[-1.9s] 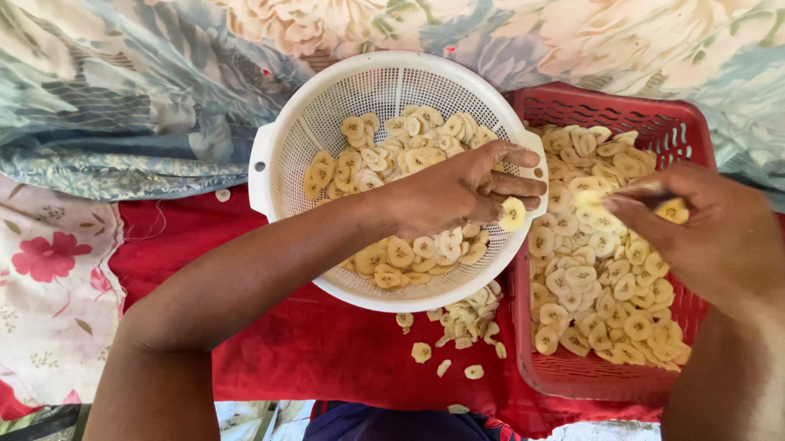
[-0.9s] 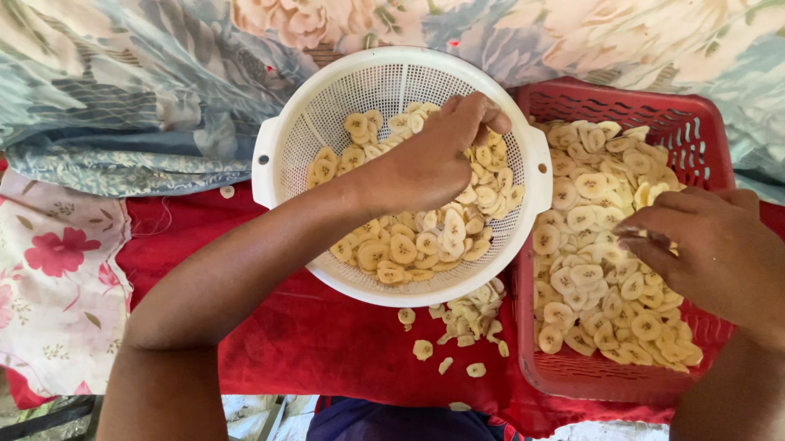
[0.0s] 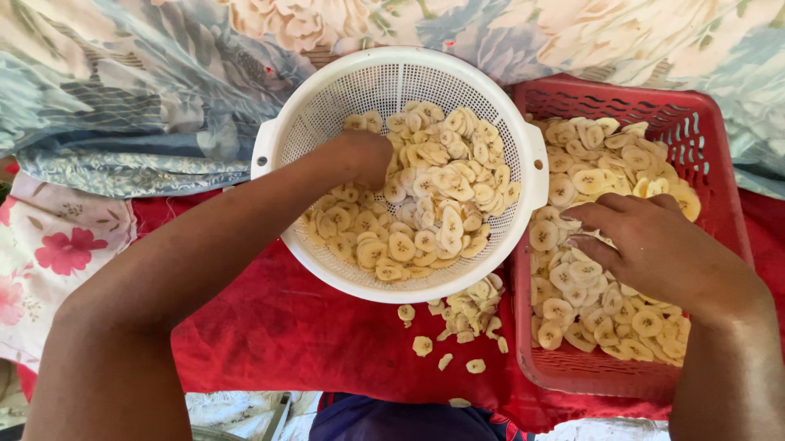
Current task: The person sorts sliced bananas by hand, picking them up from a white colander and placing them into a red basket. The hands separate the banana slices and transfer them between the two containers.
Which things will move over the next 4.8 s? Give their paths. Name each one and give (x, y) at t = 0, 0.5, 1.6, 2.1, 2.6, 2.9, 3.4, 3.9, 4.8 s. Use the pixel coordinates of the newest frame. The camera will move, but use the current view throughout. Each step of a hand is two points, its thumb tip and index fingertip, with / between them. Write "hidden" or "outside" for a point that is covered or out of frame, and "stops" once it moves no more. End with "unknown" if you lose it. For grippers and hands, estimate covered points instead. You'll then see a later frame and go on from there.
handful of banana slices: hidden hidden (410, 142) (388, 163) (413, 154) (444, 153) (469, 179) (472, 179) (473, 171)
left hand: (368, 186)/(364, 173) (410, 143)/(385, 152) (420, 143)/(431, 121) (420, 146)/(408, 149) (431, 169)/(429, 150) (460, 149)/(470, 135) (488, 158)/(491, 146) (493, 164)/(496, 147) (494, 157)/(492, 147)
right hand: (568, 246)/(566, 214) (564, 250)/(557, 218) (557, 251)/(547, 217) (553, 253)/(548, 221) (558, 250)/(547, 215) (549, 220)/(540, 192) (489, 208)/(501, 168) (492, 216)/(507, 185) (497, 225)/(492, 209)

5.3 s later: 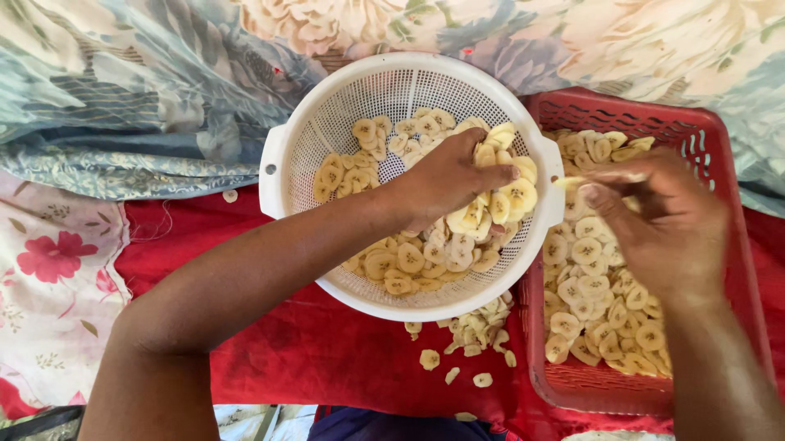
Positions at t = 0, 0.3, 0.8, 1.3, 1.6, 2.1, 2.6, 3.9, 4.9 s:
banana slice: (569, 183) (657, 193) hidden hidden hidden hidden hidden hidden hidden
banana slice: hidden (522, 196) (521, 197) (525, 196) (528, 200) (569, 188) hidden hidden hidden
banana slice: hidden hidden hidden hidden hidden hidden (539, 197) (553, 209) hidden
left hand: (516, 170)/(510, 155) (518, 168)/(515, 154) (515, 171)/(501, 152) (519, 173)/(523, 172) (525, 178)/(532, 179) (518, 182)/(528, 181) (523, 185)/(531, 185) (526, 192)/(532, 171) (523, 193)/(525, 161)
right hand: (593, 190)/(606, 177) (654, 199)/(648, 186) (568, 215)/(569, 199) (549, 232)/(562, 195) (547, 232)/(542, 202) (594, 197)/(591, 183) (629, 187)/(623, 180) (563, 221)/(582, 213) (718, 186)/(725, 176)

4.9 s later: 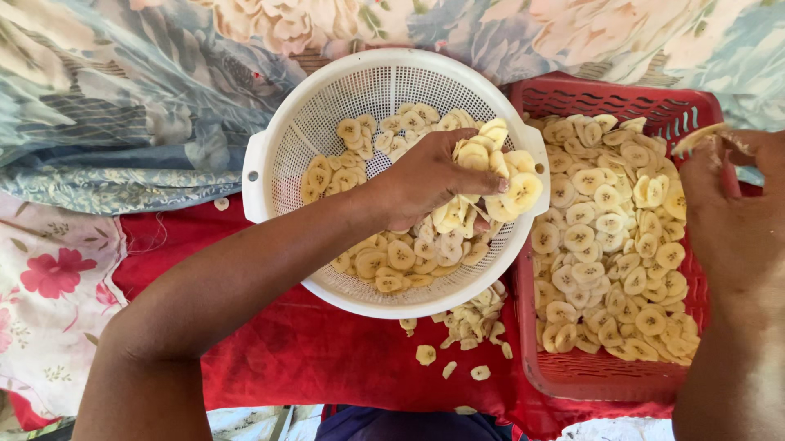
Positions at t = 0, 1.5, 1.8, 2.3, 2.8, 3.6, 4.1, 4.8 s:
banana slice: hidden hidden hidden (507, 198) (512, 200) (527, 208) hidden hidden
banana slice: hidden hidden hidden (502, 172) (508, 175) (514, 197) (513, 201) (507, 196)
left hand: (500, 185)/(504, 152) (495, 208)/(516, 179) (499, 195)/(511, 168) (492, 177)/(504, 155) (489, 174)/(507, 160) (497, 171)/(507, 166) stops
right hand: (700, 165)/(707, 155) (521, 204)/(525, 179) (526, 199)/(531, 185) (527, 322)/(513, 309) (514, 335)/(497, 313) (536, 219)/(544, 199) (620, 205)/(635, 189) (516, 229)/(522, 211)

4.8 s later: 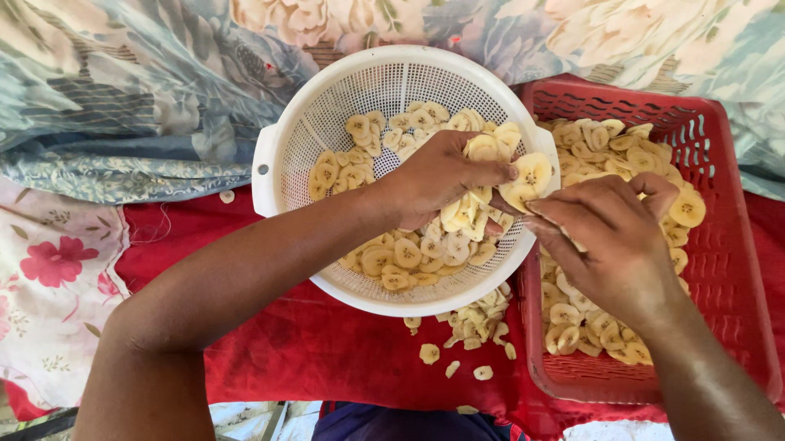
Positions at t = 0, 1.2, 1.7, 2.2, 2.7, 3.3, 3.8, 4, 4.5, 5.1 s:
banana slice: (532, 172) (528, 187) (541, 174) (538, 178) (540, 175) (636, 173) hidden hidden hidden hidden
banana slice: hidden hidden hidden hidden hidden (536, 177) (537, 191) (545, 191) (569, 188) hidden
left hand: (508, 170)/(516, 166) (507, 168)/(510, 165) (514, 175)/(530, 176) (520, 180)/(532, 176) (519, 177)/(531, 176) (514, 173)/(526, 174) (519, 175)/(533, 179) (526, 186)/(536, 188) (519, 174)/(529, 170) (524, 166)/(530, 184)
right hand: (528, 231)/(536, 213) (648, 206)/(642, 186) (540, 213)/(550, 181) (556, 197)/(557, 179) (539, 202)/(555, 172) (666, 161)/(648, 157) (557, 214)/(550, 189) (562, 200)/(560, 183) (601, 190)/(590, 176) (548, 233)/(552, 203)

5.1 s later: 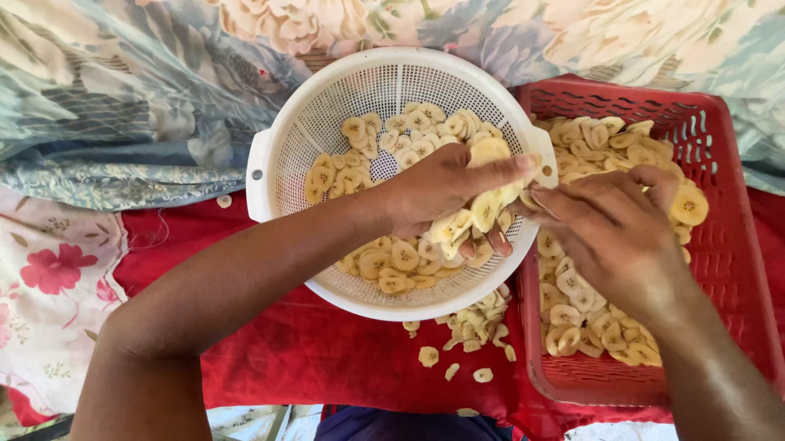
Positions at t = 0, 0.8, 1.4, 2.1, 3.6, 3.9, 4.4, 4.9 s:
handful of banana slices: (481, 196) (474, 209) (491, 211) (477, 221) (493, 202) (488, 202) (487, 209) (468, 222)
banana slice: hidden hidden hidden hidden (545, 192) (545, 204) (585, 195) hidden
small bunch of banana slice pieces: hidden hidden hidden hidden (609, 213) (615, 212) (625, 222) (610, 235)
left hand: (519, 167)/(526, 185) (521, 171)/(521, 219) (526, 221)/(541, 215) (517, 174)/(524, 216) (517, 205)/(523, 183) (523, 209)/(521, 178) (505, 131)/(526, 215) (509, 140)/(533, 177)
right hand: (546, 234)/(549, 205) (487, 247)/(506, 202) (653, 202)/(640, 185) (508, 237)/(526, 206) (557, 212)/(571, 181) (571, 200)/(580, 185) (569, 204)/(569, 187) (498, 233)/(506, 206)

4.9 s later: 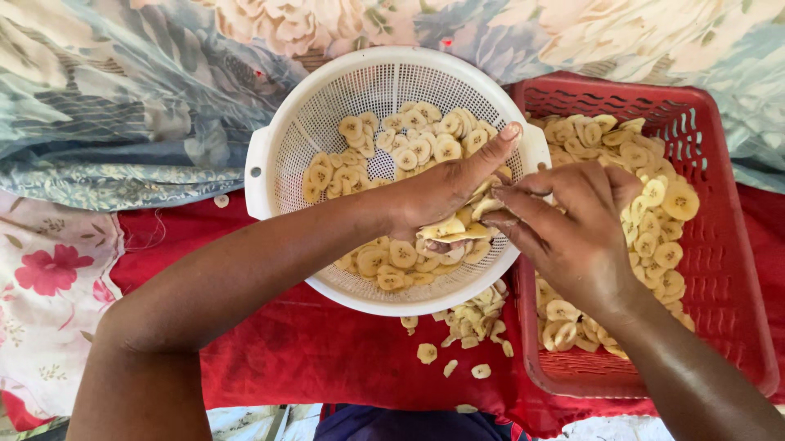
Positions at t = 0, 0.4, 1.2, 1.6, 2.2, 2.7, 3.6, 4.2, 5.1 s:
handful of banana slices: (466, 218) (481, 208) (480, 207) (471, 208) (469, 206) (470, 224) (470, 218) stops
small bunch of banana slice pieces: (606, 229) (593, 240) (601, 211) (614, 214) (630, 218) (574, 200) (605, 211) (591, 207) (578, 217)
left hand: (506, 136)/(529, 174) (502, 136)/(521, 176) (514, 152)/(531, 200) (508, 162)/(521, 193) (521, 197)/(547, 196) (528, 193)/(547, 221) (514, 200)/(523, 194) (518, 192)/(520, 187) (518, 210)/(525, 200)
right hand: (496, 228)/(503, 201) (543, 241)/(550, 220) (533, 220)/(551, 172) (510, 222)/(521, 209) (602, 220)/(600, 199) (525, 197)/(534, 181) (559, 202)/(567, 178) (543, 201)/(558, 184) (539, 211)/(553, 184)

